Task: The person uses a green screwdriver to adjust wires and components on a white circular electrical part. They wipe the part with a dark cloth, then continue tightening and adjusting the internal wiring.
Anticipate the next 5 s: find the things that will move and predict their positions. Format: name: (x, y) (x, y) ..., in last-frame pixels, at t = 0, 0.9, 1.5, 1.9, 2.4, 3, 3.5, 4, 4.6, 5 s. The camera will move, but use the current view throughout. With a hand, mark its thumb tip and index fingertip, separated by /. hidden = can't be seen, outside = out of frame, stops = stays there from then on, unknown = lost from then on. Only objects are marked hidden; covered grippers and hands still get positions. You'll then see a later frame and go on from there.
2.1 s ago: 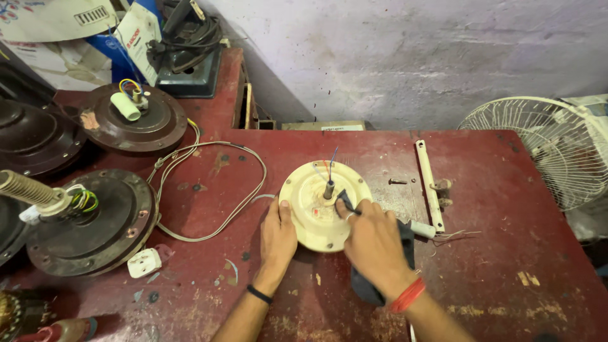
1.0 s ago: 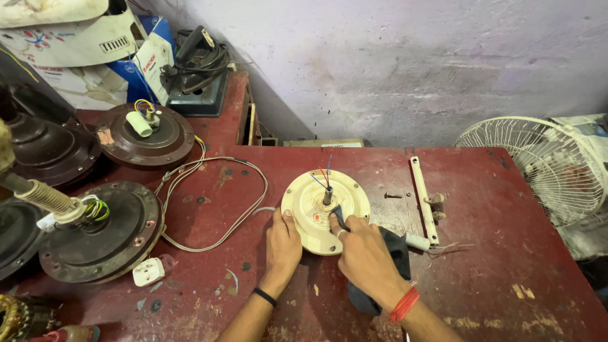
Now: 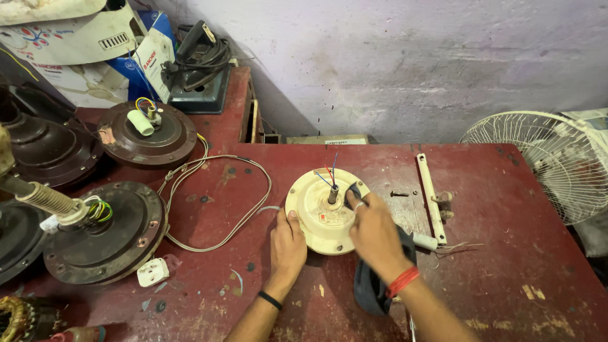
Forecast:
dark cloth: (380, 273) (333, 277) (329, 298) stops
green-handled screwdriver: (411, 325) (411, 325) (411, 281) (405, 259) (419, 235) (415, 165) (402, 172) (389, 178) (400, 177) (395, 184)
left hand: (292, 211)/(294, 210) (294, 209)/(295, 210) (298, 212)/(296, 210) (299, 213)/(290, 204) (339, 198)/(325, 181) (338, 201)/(338, 195) (351, 213)/(332, 182) (347, 212)/(330, 196) (350, 209)/(331, 188) (351, 210)/(333, 188)
right hand: (361, 219)/(351, 191) (320, 296)/(310, 285) (403, 285)/(416, 259) (395, 268)/(391, 260) (408, 243)/(405, 233) (406, 169)/(404, 163) (393, 178)/(397, 173) (381, 181)/(402, 153) (389, 176)/(410, 137) (388, 166)/(398, 151)

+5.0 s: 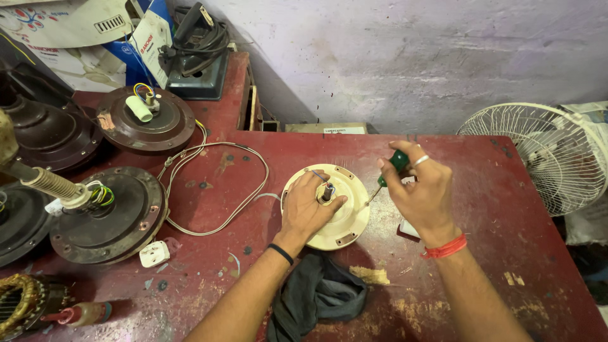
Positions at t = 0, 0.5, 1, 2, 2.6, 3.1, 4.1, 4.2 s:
green-handled screwdriver: (384, 181) (384, 179) (389, 172) (380, 173) (378, 173) (394, 169) (386, 173) (386, 173)
right hand: (381, 160)/(392, 145) (379, 158)/(387, 157) (390, 148)/(400, 147) (375, 154)/(383, 154) (374, 163)/(374, 161) (396, 149)/(402, 145) (381, 161)/(382, 176) (381, 162)/(384, 176)

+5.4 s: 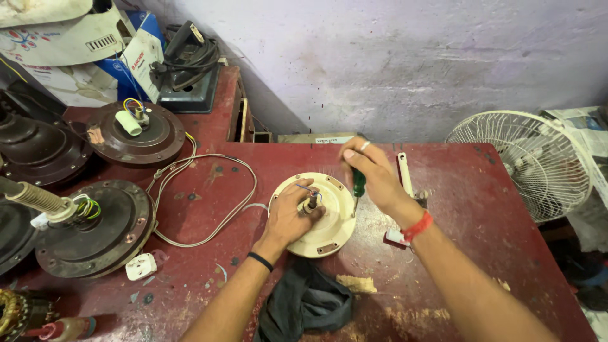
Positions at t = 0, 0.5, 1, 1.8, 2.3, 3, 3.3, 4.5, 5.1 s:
green-handled screwdriver: (358, 194) (359, 188) (359, 199) (361, 203) (360, 207) (369, 192) (371, 191) (236, 154) (258, 206)
left hand: (322, 210)/(314, 193) (322, 209)/(314, 194) (322, 209)/(313, 193) (356, 286)/(369, 282) (371, 271)/(384, 265) (355, 196)/(360, 175) (371, 199)/(373, 193) (253, 150)/(258, 148) (262, 211)/(264, 215)
right hand: (350, 157)/(349, 165) (348, 178)/(372, 181) (371, 199)/(359, 196) (369, 200)/(365, 194) (368, 204)/(360, 197) (377, 194)/(373, 183) (385, 194)/(374, 182) (349, 211)/(358, 202) (372, 201)/(370, 194)

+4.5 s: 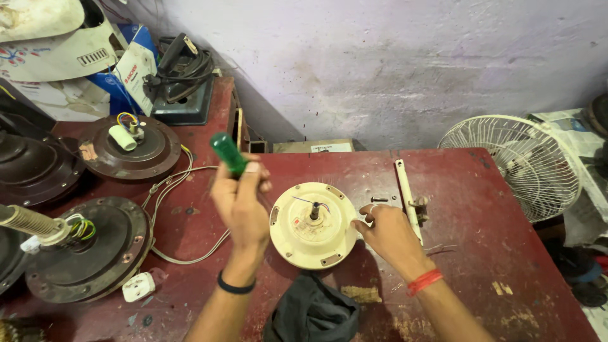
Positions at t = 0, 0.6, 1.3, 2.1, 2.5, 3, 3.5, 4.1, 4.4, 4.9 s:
green-handled screwdriver: (241, 171) (261, 219) (264, 224) (291, 173) (338, 167) (337, 169) stops
small metal screw: (353, 222) hidden hidden hidden (372, 214) (372, 214) (372, 214) hidden hidden hidden
left hand: (258, 165)/(263, 164) (266, 224)/(268, 227) (276, 220)/(273, 229) (303, 178)/(302, 164) (332, 179)/(339, 170) (333, 183)/(338, 182) (334, 185)/(336, 182) (330, 187)/(332, 181) stops
right hand: (354, 223)/(363, 212) (377, 211)/(374, 204) (369, 201)/(368, 195) (355, 193)/(364, 168) (342, 149)/(345, 137) (335, 147)/(338, 134) (338, 150)/(329, 137) (332, 150)/(327, 158) (338, 144)/(334, 152) (337, 146)/(336, 154)

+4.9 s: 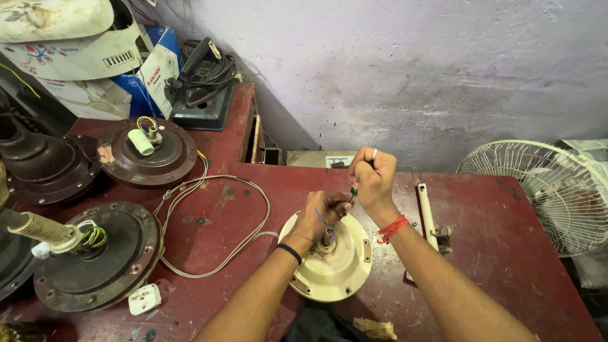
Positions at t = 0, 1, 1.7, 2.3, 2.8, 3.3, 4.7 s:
left hand: (350, 204)/(350, 197) (349, 206)/(352, 201) (349, 207)/(351, 200) (349, 207)/(352, 201) (341, 208)/(352, 199) (348, 205)/(351, 206) (350, 213)/(353, 210)
right hand: (360, 167)/(358, 176) (359, 161)/(355, 164) (376, 138)/(369, 155) (365, 140)/(361, 159) (351, 141)/(348, 161) (351, 143)/(348, 164) (348, 155)/(346, 172)

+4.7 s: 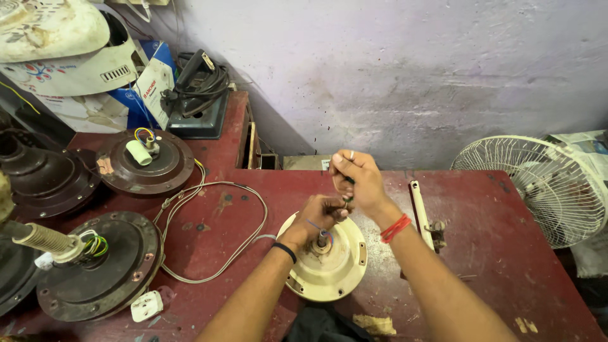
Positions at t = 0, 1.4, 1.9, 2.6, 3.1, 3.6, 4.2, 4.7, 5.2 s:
green-handled screwdriver: (347, 197) (354, 199) (348, 193) (317, 175) (240, 217) (256, 235) (261, 237) (261, 236) (263, 225)
small metal screw: hidden hidden hidden (343, 221) (339, 210) (362, 216) (387, 221) (389, 226) (391, 230)
left hand: (345, 213)/(348, 210) (343, 213)/(344, 208) (344, 210)/(343, 206) (335, 196)/(333, 195) (259, 240)/(264, 246) (258, 261)/(257, 264) (263, 265)/(257, 265) (259, 261)/(256, 264) (255, 251)/(262, 259)
right hand: (339, 156)/(338, 172) (348, 182)/(357, 173) (349, 181)/(348, 168) (341, 217)/(351, 211) (342, 212)/(340, 211) (338, 216)/(336, 214) (396, 225)/(395, 224) (375, 206)/(373, 205) (359, 258)/(370, 257)

